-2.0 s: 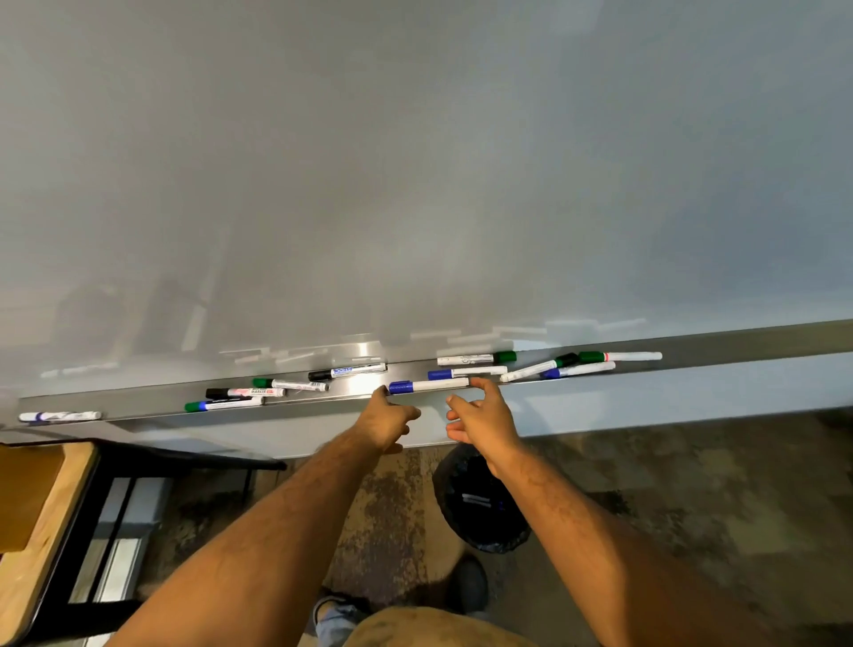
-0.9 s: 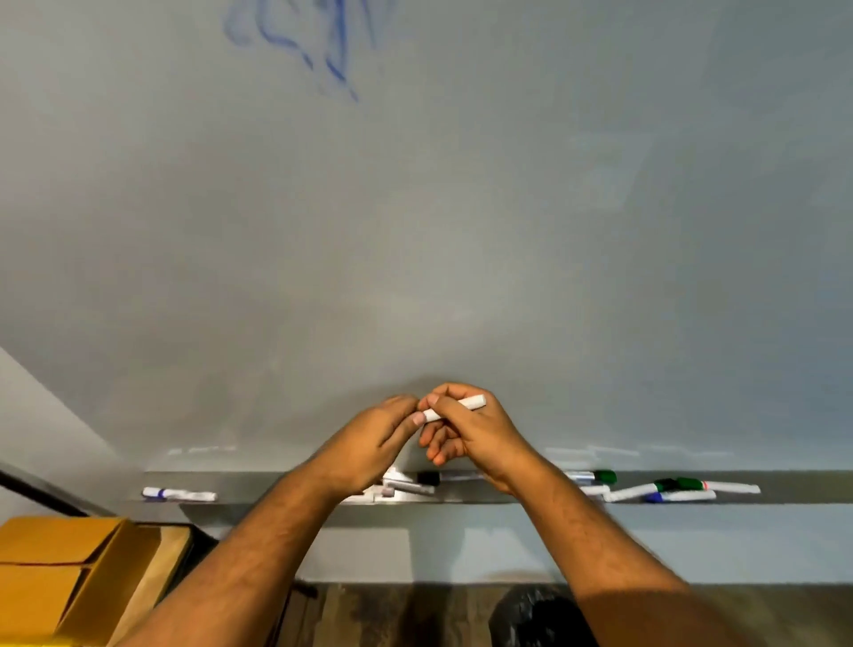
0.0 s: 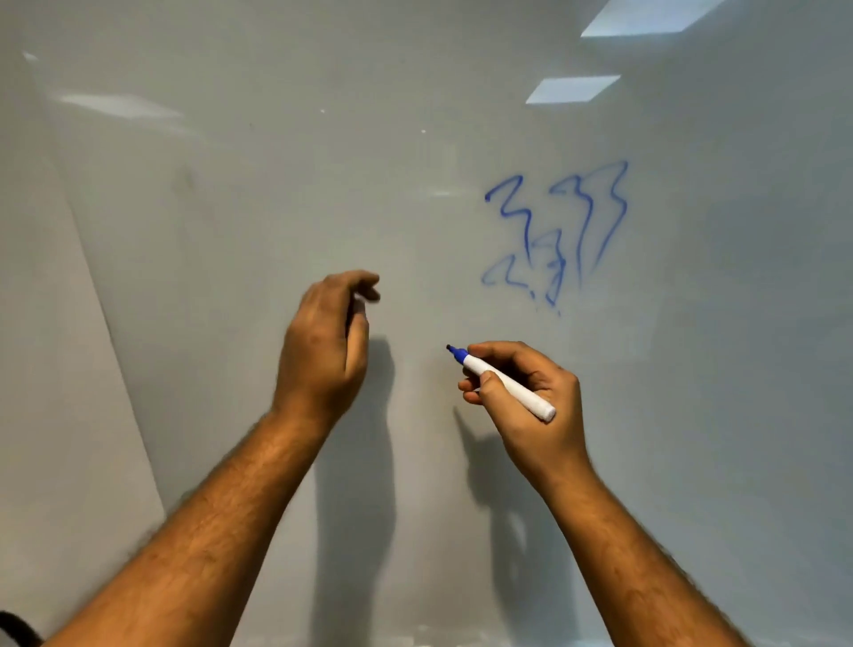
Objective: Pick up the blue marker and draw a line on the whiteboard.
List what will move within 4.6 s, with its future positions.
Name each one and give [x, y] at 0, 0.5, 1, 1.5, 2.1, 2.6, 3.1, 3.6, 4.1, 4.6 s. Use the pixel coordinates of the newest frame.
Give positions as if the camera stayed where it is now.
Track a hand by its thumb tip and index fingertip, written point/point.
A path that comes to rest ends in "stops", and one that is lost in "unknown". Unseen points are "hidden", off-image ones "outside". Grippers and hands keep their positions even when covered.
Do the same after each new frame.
white marker with blue tip: [504, 384] [460, 236] [444, 353] [523, 307] [476, 342] [486, 357] [497, 427] [536, 402] [477, 366] [505, 413]
left hand: [355, 299]/[367, 273] [337, 179]/[361, 129] [360, 224]/[351, 159] [361, 262]/[342, 202] [377, 284]/[345, 223] [397, 312]/[361, 255] [397, 328]/[365, 272] [396, 343]/[368, 288] [396, 348]/[367, 292] [393, 350]/[368, 297]
right hand: [481, 368]/[471, 350] [440, 222]/[436, 205] [439, 326]/[432, 320] [505, 283]/[502, 274] [468, 315]/[464, 311] [469, 330]/[465, 325] [490, 418]/[486, 416] [516, 373]/[517, 375] [450, 332]/[450, 335] [486, 363]/[486, 370]

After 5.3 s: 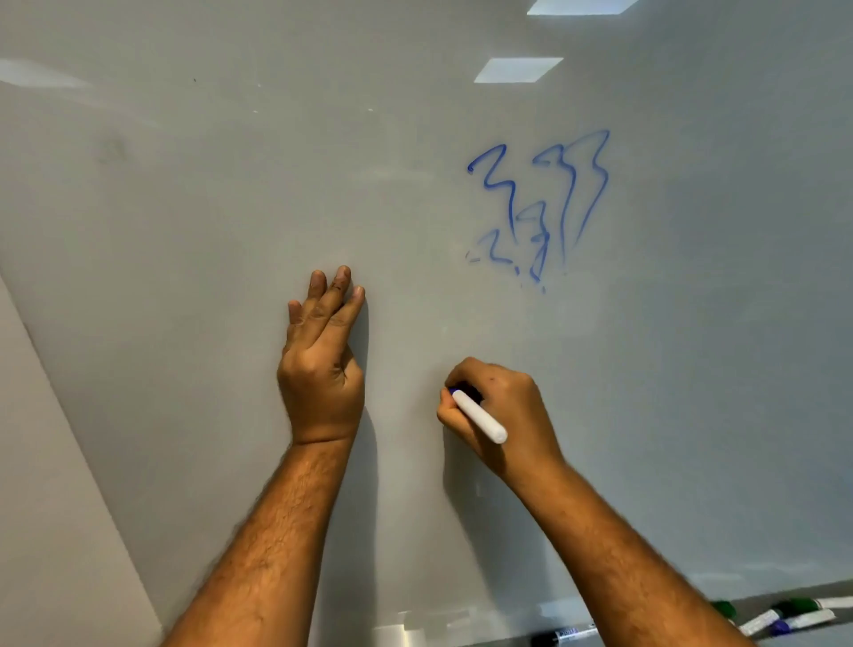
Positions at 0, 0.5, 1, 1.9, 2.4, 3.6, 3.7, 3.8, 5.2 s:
white marker with blue tip: [477, 415] [567, 399] [676, 463] [732, 536] outside outside outside outside hidden
white labeled marker with blue tip: hidden hidden [681, 641] [681, 641] [681, 641] [681, 641] [681, 641] [681, 641] [558, 554]
blue marker cap: hidden [472, 373] [588, 450] [672, 531] outside hidden hidden hidden hidden
left hand: [329, 332]/[348, 290] [477, 383]/[484, 363] [585, 454]/[597, 437] [665, 535]/[665, 517] outside/[690, 645] outside/[671, 636] outside/[657, 634] outside/[650, 637] [569, 561]/[555, 581]
right hand: [455, 395]/[458, 398] [538, 384]/[521, 383] [631, 450]/[629, 460] [709, 535]/[706, 533] outside outside/[754, 644] [749, 641]/[743, 630] [740, 640]/[737, 621] [580, 545]/[558, 558]

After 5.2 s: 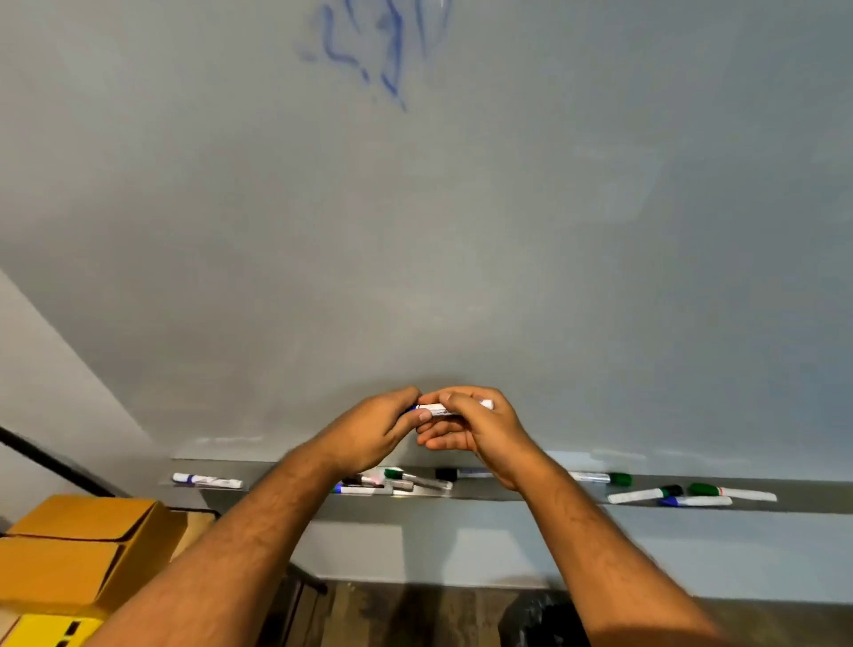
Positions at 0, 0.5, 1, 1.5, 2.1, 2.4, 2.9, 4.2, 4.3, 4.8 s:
white labeled marker with blue tip: [448, 408] [357, 302] [316, 90] [301, 42] [342, 79] [313, 83] [361, 173] [393, 244] [342, 224] [386, 236]
left hand: [429, 410]/[417, 424] [281, 294]/[270, 286] outside outside outside outside [184, 45]/outside [195, 63]/outside [196, 64]/outside [200, 68]/outside
right hand: [446, 398]/[422, 406] [328, 286]/[301, 277] [236, 51]/[231, 30] outside [257, 29]/[248, 19] [258, 1]/[254, 5] [295, 117]/[283, 104] [337, 194]/[327, 192] [274, 161]/[271, 162] [342, 173]/[339, 183]

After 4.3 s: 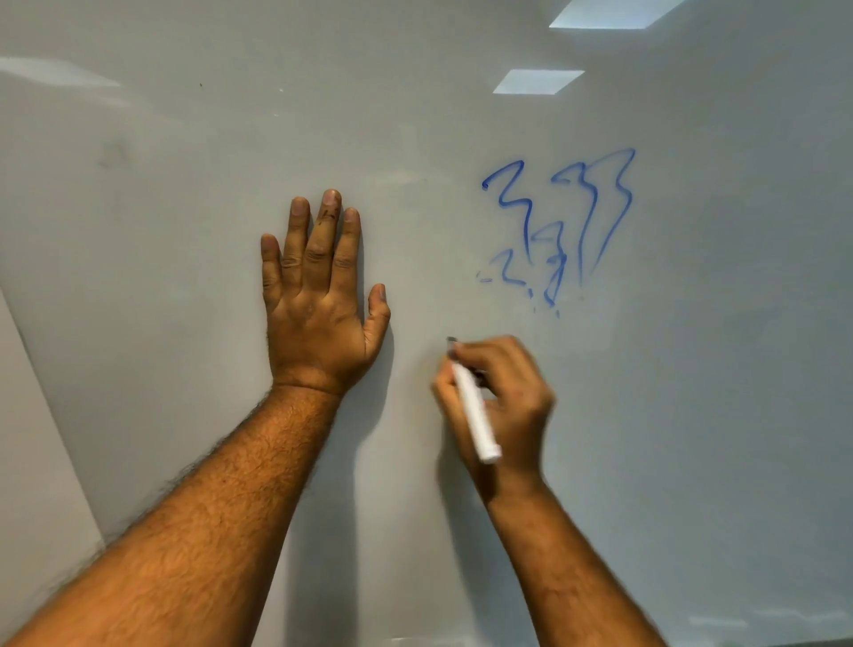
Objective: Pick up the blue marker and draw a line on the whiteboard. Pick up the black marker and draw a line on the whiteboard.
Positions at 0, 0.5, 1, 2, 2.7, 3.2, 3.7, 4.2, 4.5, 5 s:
white labeled marker with blue tip: [473, 404] [504, 411] [553, 351] [477, 432] [604, 532] [702, 579] outside outside outside outside
blue marker cap: hidden hidden hidden hidden [524, 472] [584, 563] [638, 645] outside outside outside
left hand: [373, 281]/[337, 207] [375, 284]/[339, 213] [373, 286]/[339, 215] [323, 284]/[346, 229] [525, 474]/[547, 462] [641, 523]/[654, 535] [655, 633]/outside outside outside outside
right hand: [442, 359]/[442, 362] [491, 364]/[492, 374] [542, 311]/[541, 320] [453, 403]/[458, 408] [570, 508]/[570, 504] [661, 565]/[658, 547] outside outside outside outside

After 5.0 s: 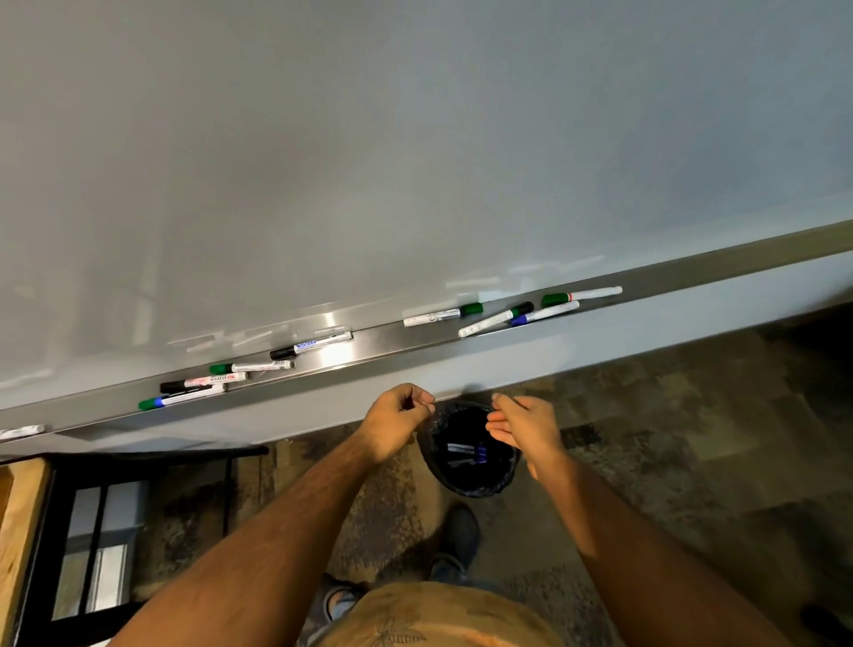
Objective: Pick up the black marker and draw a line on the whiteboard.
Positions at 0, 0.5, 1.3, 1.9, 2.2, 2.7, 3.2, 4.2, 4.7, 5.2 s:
white marker with black tip: [443, 315] [443, 315] [392, 343] [232, 343] [48, 330] outside hidden hidden hidden outside
dark green marker cap: [471, 310] [471, 310] [428, 359] [252, 334] [113, 314] outside hidden hidden hidden hidden
left hand: [428, 405]/[432, 401] [426, 340]/[401, 319] [356, 325]/[358, 327] [182, 358]/[203, 363] outside/[8, 370] outside unknown
right hand: [493, 396]/[490, 407] [470, 319]/[479, 308] [400, 340]/[400, 345] [196, 365]/[207, 353] outside/[6, 339] outside unknown

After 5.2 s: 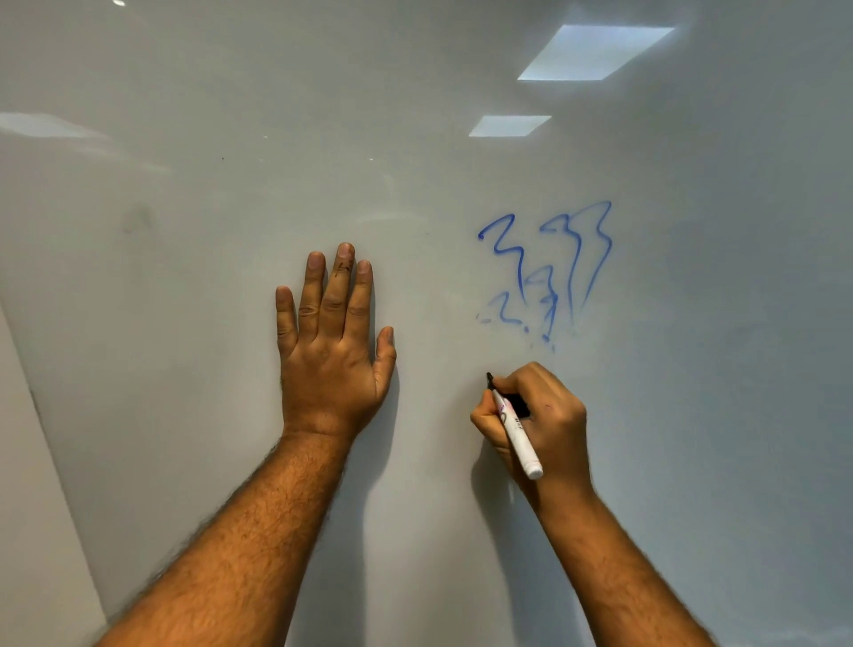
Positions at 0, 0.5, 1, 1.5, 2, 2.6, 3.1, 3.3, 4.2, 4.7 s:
white marker with black tip: [514, 430] [498, 413] [558, 409] [515, 428] [477, 462] [504, 441] [601, 528] [631, 548] [750, 607] [783, 644]
dark green marker cap: hidden hidden hidden hidden hidden hidden [476, 487] [534, 509] [685, 589] [737, 628]
left hand: [379, 326]/[350, 262] [388, 356]/[358, 294] [387, 363]/[360, 303] [386, 367]/[361, 306] [384, 372]/[360, 311] [360, 367]/[362, 318] [487, 479]/[496, 451] [549, 503]/[558, 477] [699, 614]/[723, 584] outside
right hand: [500, 398]/[506, 407] [480, 374]/[489, 390] [528, 374]/[533, 384] [488, 394]/[492, 400] [455, 429]/[461, 435] [495, 426]/[498, 433] [567, 504]/[557, 500] [622, 533]/[587, 522] [733, 603]/[737, 592] [768, 646]/[755, 627]

